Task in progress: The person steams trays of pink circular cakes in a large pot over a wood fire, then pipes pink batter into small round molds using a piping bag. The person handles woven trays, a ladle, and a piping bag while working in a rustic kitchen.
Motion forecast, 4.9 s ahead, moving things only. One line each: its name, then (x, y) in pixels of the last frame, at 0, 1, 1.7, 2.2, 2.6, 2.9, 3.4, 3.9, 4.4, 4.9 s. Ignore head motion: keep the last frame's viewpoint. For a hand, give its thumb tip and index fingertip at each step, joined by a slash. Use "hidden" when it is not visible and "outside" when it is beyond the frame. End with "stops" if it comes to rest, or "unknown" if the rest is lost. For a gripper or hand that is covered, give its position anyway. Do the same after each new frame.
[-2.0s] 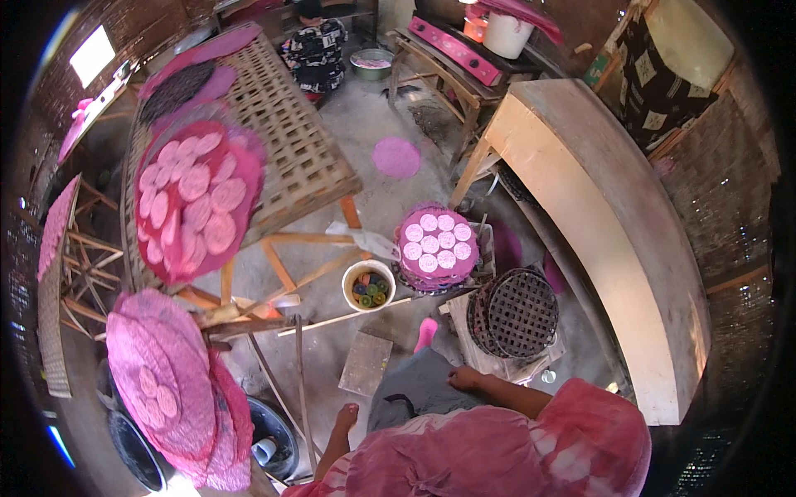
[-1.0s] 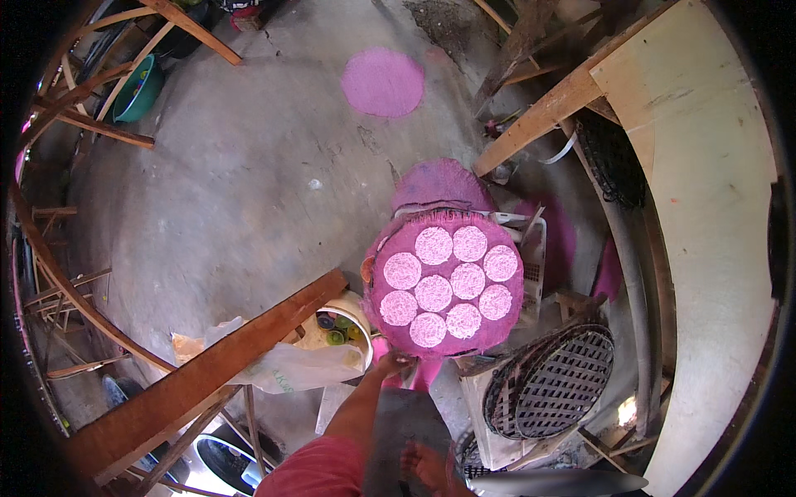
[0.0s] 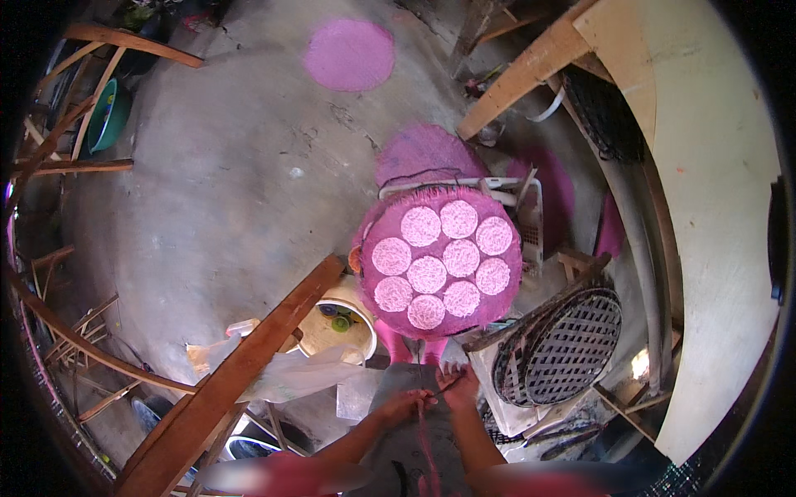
stack of woven trays with pale pink cakes: (440, 263) (440, 263) (462, 276) (505, 319) (570, 453) outside outside outside outside outside
left hand: (421, 393)/(431, 395) (373, 216)/(382, 236) (399, 183)/(398, 191) (413, 217)/(400, 197) (564, 390)/(523, 320) unknown
right hand: (473, 362)/(462, 367) (513, 388)/(499, 393) (479, 383)/(470, 374) (521, 411)/(513, 392) outside/(569, 488) unknown

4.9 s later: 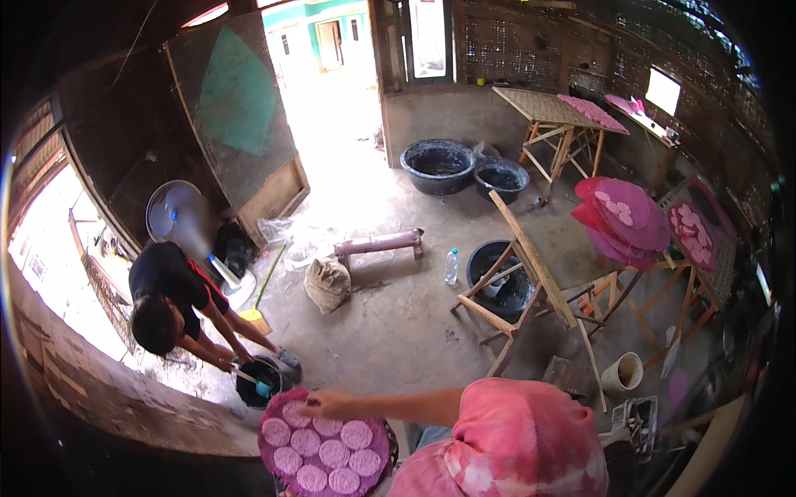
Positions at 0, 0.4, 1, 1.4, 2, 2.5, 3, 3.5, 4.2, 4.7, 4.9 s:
stack of woven trays with pale pink cakes: (326, 447) (292, 472) (298, 496) outside outside (389, 463) (396, 457) (393, 463) outside hidden hidden
left hand: (291, 494)/(284, 492) outside outside outside (382, 477)/(384, 473) (389, 434)/(392, 430) (394, 425)/(396, 423) (393, 436)/(394, 434) (400, 469)/(404, 472) unknown
right hand: (297, 413)/(310, 413) (253, 438)/(263, 439) (242, 489)/(251, 486) outside outside (374, 489)/(367, 489) (383, 478)/(376, 479) (383, 482)/(376, 483) outside unknown

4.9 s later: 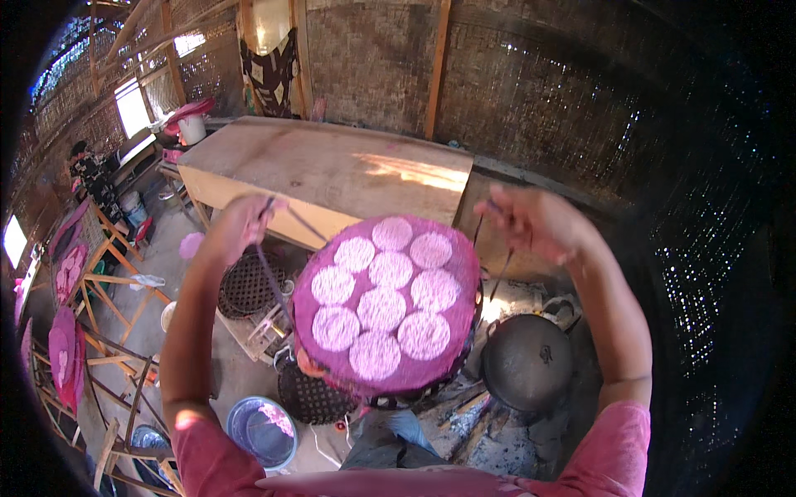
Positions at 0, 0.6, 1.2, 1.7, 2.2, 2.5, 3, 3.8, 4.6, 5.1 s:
stack of woven trays with pale pink cakes: (386, 308) (399, 158) (402, 164) (402, 167) (410, 167) stops
large round metal pot lid: (529, 362) (529, 362) (529, 362) (529, 362) (529, 362) (529, 362) (529, 362) (529, 362) (538, 365) (554, 353)
left hand: (263, 201)/(282, 206) (350, 70)/(356, 78) (356, 89)/(363, 96) (406, 118)/(395, 124) (352, 164)/(346, 167) (356, 165)/(349, 167) (348, 163)/(345, 169) (282, 332)/(276, 333) outside outside
right hand: (497, 197)/(487, 215) (489, 85)/(490, 96) (441, 109)/(441, 118) (418, 152)/(421, 153) (476, 181)/(473, 186) (474, 179)/(470, 183) (465, 178)/(465, 179) (536, 366)/(533, 369) (552, 356)/(553, 359) (575, 355)/(567, 359)

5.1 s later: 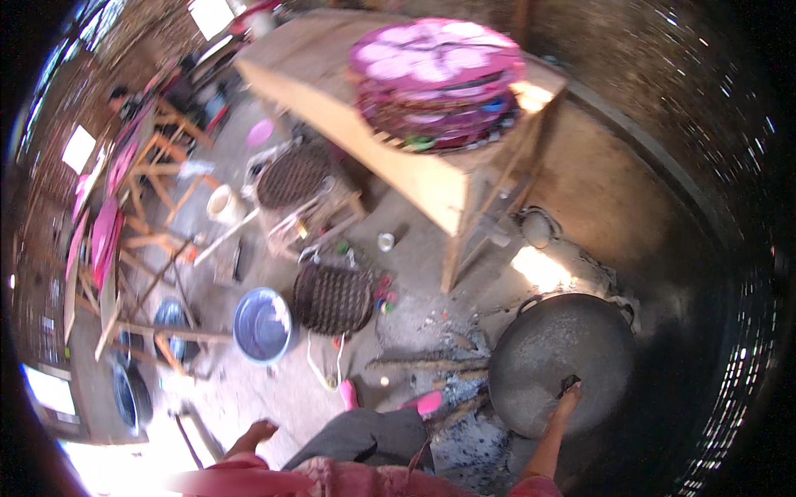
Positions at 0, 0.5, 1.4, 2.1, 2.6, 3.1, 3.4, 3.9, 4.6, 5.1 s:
large round metal pot lid: (561, 365) (426, 332) (311, 327) (312, 335) stops
left hand: (279, 427)/(272, 430) (334, 457)/(334, 450) (299, 453)/(298, 445) (318, 450)/(320, 443) (326, 412)/(325, 407) (312, 361)/(305, 357) (317, 396)/(315, 389) (435, 389)/(437, 382) (486, 371)/(493, 364) (500, 362)/(506, 359)
right hand: (579, 382)/(570, 380) (454, 367)/(448, 380) (302, 324)/(316, 323) (357, 418)/(370, 415) (388, 442)/(387, 446) (381, 463)/(375, 463) (372, 469)/(365, 468) (403, 474)/(395, 474) (564, 407)/(567, 411) (583, 415)/(582, 416)

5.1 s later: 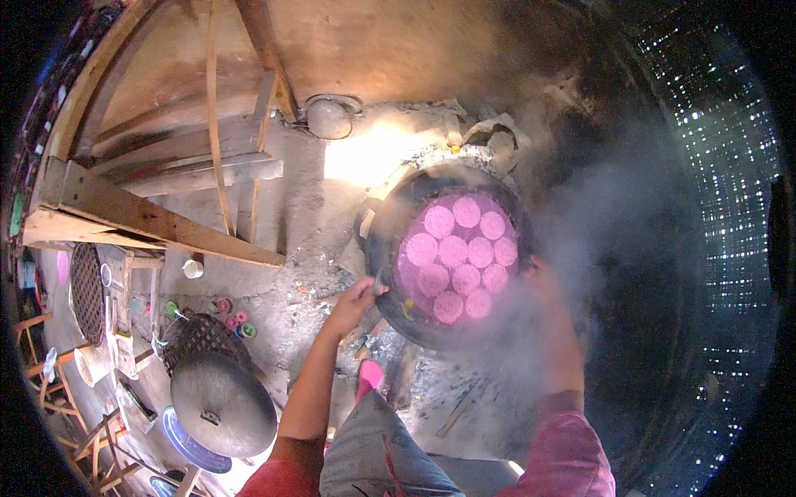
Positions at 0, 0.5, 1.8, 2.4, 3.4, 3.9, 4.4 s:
dark woven steamer basket with deeper pink cakes: (458, 258) (470, 273) hidden (166, 494) (159, 452) (144, 442) hidden
left hand: (374, 297)/(380, 286) (404, 253)/(412, 252) unknown
right hand: (526, 261)/(525, 263) (578, 276)/(573, 276) unknown

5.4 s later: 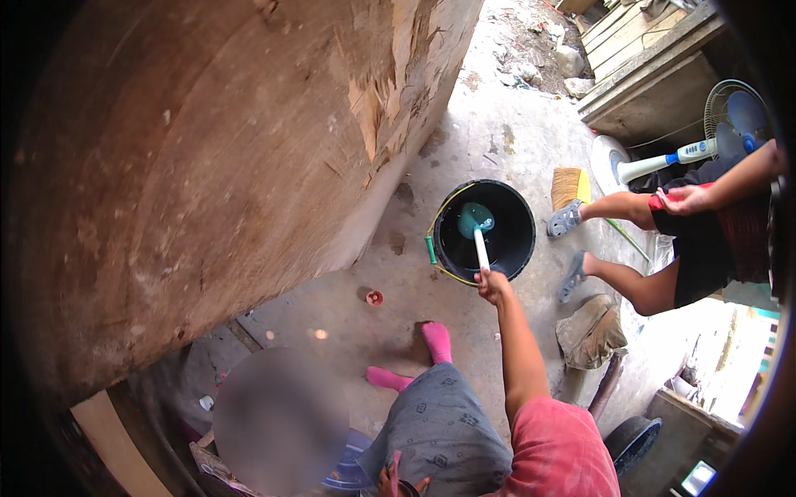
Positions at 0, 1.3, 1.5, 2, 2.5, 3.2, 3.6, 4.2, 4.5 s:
teal ladle with white handle: (478, 231) (444, 265) (386, 266) (221, 183) (197, 167) (403, 270) (508, 258) (483, 229) (481, 232)
right hand: (483, 266)/(478, 273) (527, 408)/(525, 411) (403, 445)/(410, 438) (158, 296)/(170, 299) (145, 250)/(141, 235) (408, 378)/(414, 372) (563, 352)/(567, 337) (511, 275)/(515, 269) (521, 286)/(516, 289)

